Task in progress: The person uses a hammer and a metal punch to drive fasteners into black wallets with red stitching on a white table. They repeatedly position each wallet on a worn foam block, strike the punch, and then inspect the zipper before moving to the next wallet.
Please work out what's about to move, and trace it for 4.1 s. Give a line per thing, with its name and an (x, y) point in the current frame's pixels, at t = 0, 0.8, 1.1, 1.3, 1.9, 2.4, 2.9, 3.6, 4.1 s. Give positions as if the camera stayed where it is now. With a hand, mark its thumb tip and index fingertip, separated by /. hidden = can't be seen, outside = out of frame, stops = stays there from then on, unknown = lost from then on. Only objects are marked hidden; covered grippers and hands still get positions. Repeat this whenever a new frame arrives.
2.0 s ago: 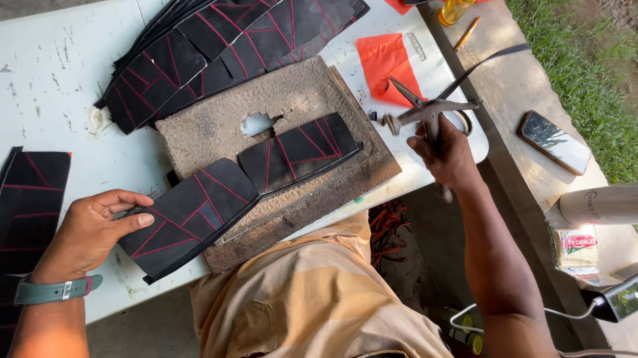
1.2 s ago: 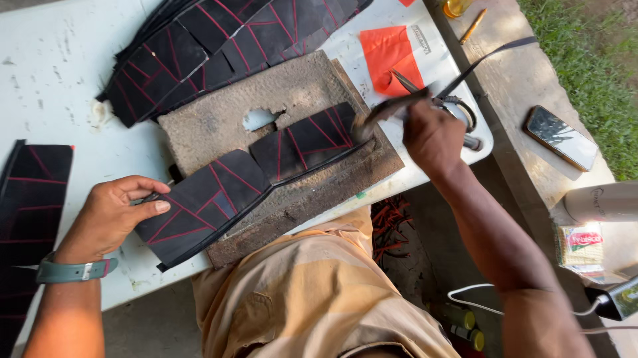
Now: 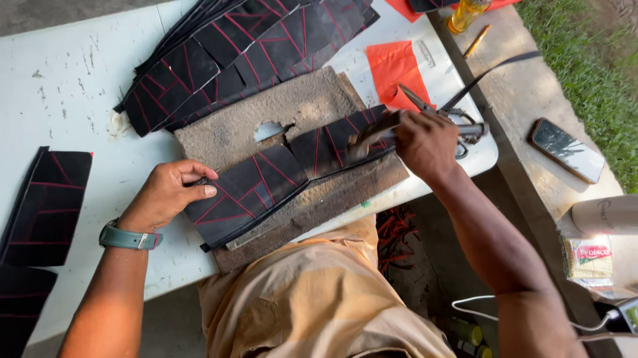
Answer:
metal cobbler's hammer: (401, 129) (399, 129) (394, 124) (383, 139) (373, 133) (353, 146) (338, 152) (327, 138) (310, 141)
thin metal punch: (198, 182) (231, 167) (233, 166) (236, 166) (237, 165) (240, 165) (238, 161) stops
black leather panel with red stitching: (297, 161) (326, 153) (327, 153) (328, 154) (325, 156) (327, 152) (324, 153) (323, 156) (315, 164)
left hand: (214, 187)/(217, 172) (244, 175)/(246, 163) (246, 176)/(248, 163) (247, 174)/(247, 163) (248, 175)/(249, 162) (248, 171)/(249, 158) (249, 168)/(250, 156) (253, 171)/(253, 160) (256, 169)/(254, 159)
right hand: (398, 128)/(397, 125) (394, 124)/(396, 128) (387, 123)/(396, 131) (381, 133)/(373, 125) (371, 138)/(365, 127) (353, 142)/(338, 125) (337, 150)/(333, 144) (324, 148)/(313, 136) (307, 154)/(293, 138)

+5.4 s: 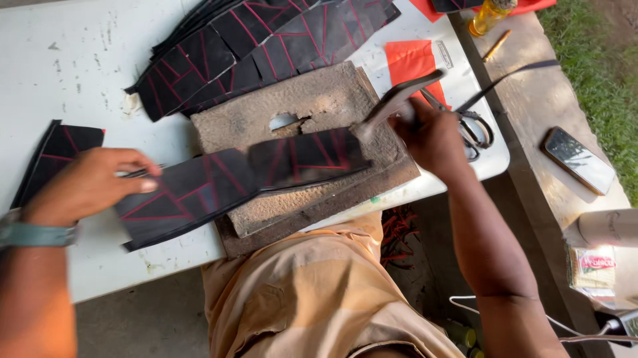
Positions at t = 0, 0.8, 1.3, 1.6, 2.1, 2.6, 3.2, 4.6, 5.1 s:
metal cobbler's hammer: (404, 104) (453, 125) (458, 120) (457, 102) (455, 96) (466, 90) (427, 116) (471, 116) (433, 117)
thin metal punch: (138, 173) (252, 136) (345, 143) (346, 143) (345, 139) (353, 146) (359, 154) (370, 121) (300, 156)
black leather panel with red stitching: (249, 174) (264, 168) (241, 168) (243, 168) (239, 166) (239, 165) (240, 166) (285, 169) (295, 161)
left hand: (155, 186)/(156, 176) (261, 140)/(255, 133) (352, 147)/(346, 143) (352, 152)/(345, 146) (354, 152)/(348, 148) (361, 158)/(349, 152) (360, 165)/(357, 151) (377, 120)/(365, 126) (307, 168)/(301, 167)
right hand: (393, 127)/(401, 110) (433, 129)/(439, 129) (438, 127)/(447, 123) (439, 117)/(455, 98) (435, 116)/(450, 95) (439, 111)/(456, 98) (424, 124)/(429, 116) (465, 127)/(475, 114) (416, 128)/(422, 102)

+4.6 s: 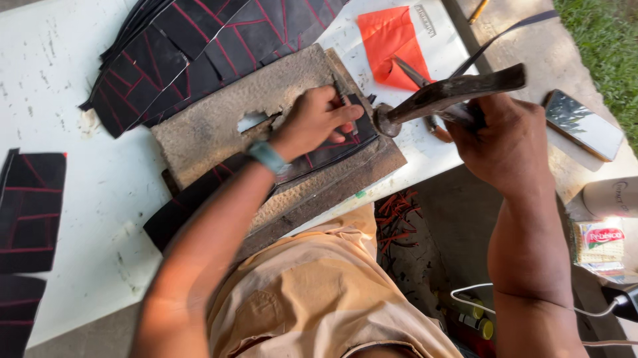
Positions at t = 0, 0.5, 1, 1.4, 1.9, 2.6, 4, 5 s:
metal cobbler's hammer: (454, 101) (389, 117) (376, 124) (394, 110) (342, 145) (360, 138) (355, 89) (373, 93)
thin metal punch: (348, 111) (276, 155) (276, 160) (297, 175) (283, 171) (293, 156) (287, 161) (299, 163)
black leather panel with red stitching: (261, 171) (271, 161) (269, 166) (260, 166) (258, 165) (274, 153) (272, 154) (282, 144)
left hand: (354, 110)/(343, 117) (284, 168)/(278, 167) (285, 174)/(278, 170) (285, 184)/(290, 175) (287, 183)/(283, 173) (305, 165)/(296, 160) (298, 173)/(290, 166) (306, 171)/(304, 162)
right hand: (448, 113)/(458, 98) (388, 123)/(391, 95) (384, 123)/(384, 94) (387, 112)/(379, 96) (357, 140)/(361, 137) (363, 140)/(366, 121) (362, 99)/(374, 90) (370, 114)/(375, 80)

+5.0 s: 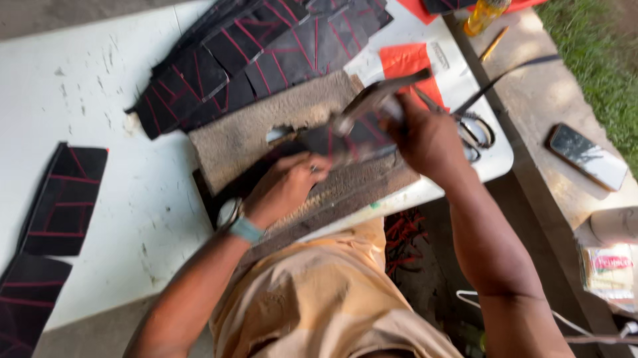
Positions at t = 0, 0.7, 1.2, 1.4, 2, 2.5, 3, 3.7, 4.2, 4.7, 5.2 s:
metal cobbler's hammer: (391, 104) (413, 121) (413, 121) (403, 120) (431, 93) (444, 103) (289, 117) (426, 103) (490, 69) (489, 37) (424, 127)
thin metal punch: (317, 170) (295, 161) (291, 149) (250, 158) (269, 178) (271, 179) (281, 193) (270, 171) (365, 82) (376, 84) (386, 86)
black leather panel with red stitching: (304, 151) (357, 128) (357, 128) (357, 128) (357, 128) (357, 128) (357, 128) (357, 128) (357, 128) (357, 128) (354, 123)
left hand: (323, 178)/(322, 169) (304, 162)/(301, 169) (301, 149)/(297, 155) (267, 163)/(268, 164) (282, 190)/(280, 191) (282, 192)/(277, 189) (289, 202)/(282, 196) (284, 175)/(278, 180) (365, 90)/(354, 95) (387, 85)/(387, 83) (318, 199)/(301, 131)
right hand: (385, 127)/(390, 97) (404, 161)/(390, 139) (339, 286)/(347, 254) (386, 138)/(413, 129) (429, 113)/(439, 102) (490, 71)/(477, 88) (359, 132)/(364, 91) (432, 130)/(447, 110) (464, 103)/(471, 78) (436, 89)/(433, 70) (414, 132)/(405, 112)

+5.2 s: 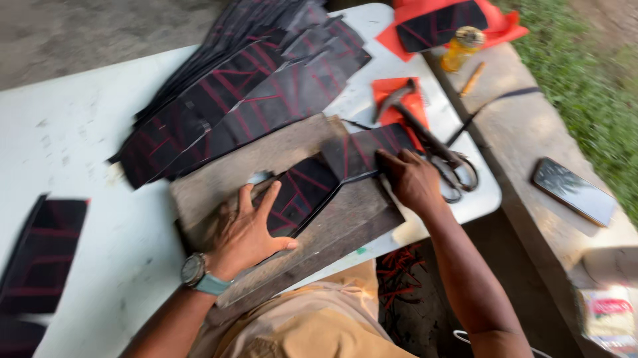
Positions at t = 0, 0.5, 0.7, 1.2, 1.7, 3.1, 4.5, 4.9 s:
black leather panel with red stitching: (332, 165) (315, 189) (311, 183) (297, 161) (243, 206) (36, 248) (38, 239) (38, 239)
black leather panel with red stitching: (25, 314) (25, 314) (21, 309) (74, 312) (17, 292) hidden hidden hidden
black leather panel with red stitching: (211, 99) (211, 99) (211, 99) (211, 99) (211, 99) (211, 99) (206, 114) (209, 117)
large black scissors: (442, 161) (442, 161) (442, 161) (442, 161) (442, 161) (442, 161) (448, 162) (482, 133)
left hand: (296, 245)/(277, 177) (178, 244)/(129, 222) (69, 252)/(47, 256) (77, 253)/(29, 258) (248, 216)/(220, 158) (154, 202)/(107, 175) (226, 125)/(198, 98) (231, 113)/(202, 87)
right hand: (392, 171)/(381, 152) (381, 156)/(374, 140) (378, 152)/(371, 129) (356, 126)/(401, 75) (321, 136)/(373, 43) (288, 267)/(286, 229) (460, 181)/(465, 172) (466, 164)/(475, 167)

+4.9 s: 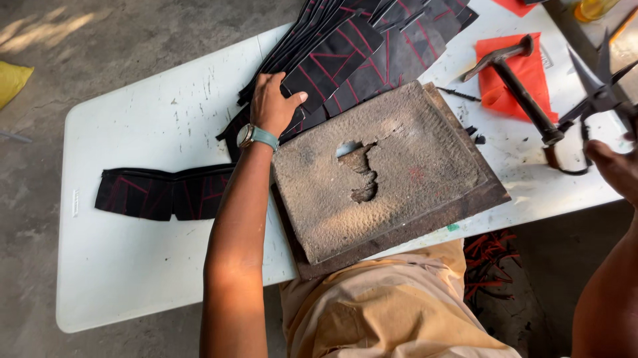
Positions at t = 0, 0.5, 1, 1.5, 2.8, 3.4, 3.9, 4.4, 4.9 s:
black leather panel with red stitching: (284, 99) (270, 96) (271, 97) (374, 104) (374, 86) (386, 81) (374, 91) (370, 90) (365, 92)
large black scissors: (603, 99) outside (545, 130) (416, 152) (468, 68) (447, 85) (431, 97) (425, 99) (423, 101)
left hand: (304, 96)/(279, 73) (287, 92)/(280, 83) (302, 105)/(277, 81) (358, 102)/(356, 87) (362, 132)/(352, 88) (369, 128)/(357, 91) (366, 133)/(356, 90) (364, 132)/(354, 92) (363, 136)/(355, 95)
right hand: (578, 142)/(592, 146) (615, 129)/(621, 142) (514, 138)/(524, 152) (433, 121)/(397, 132) (418, 116)/(428, 91) (409, 125)/(415, 86) (392, 130)/(403, 98) (393, 131)/(404, 105) (389, 137)/(401, 106)

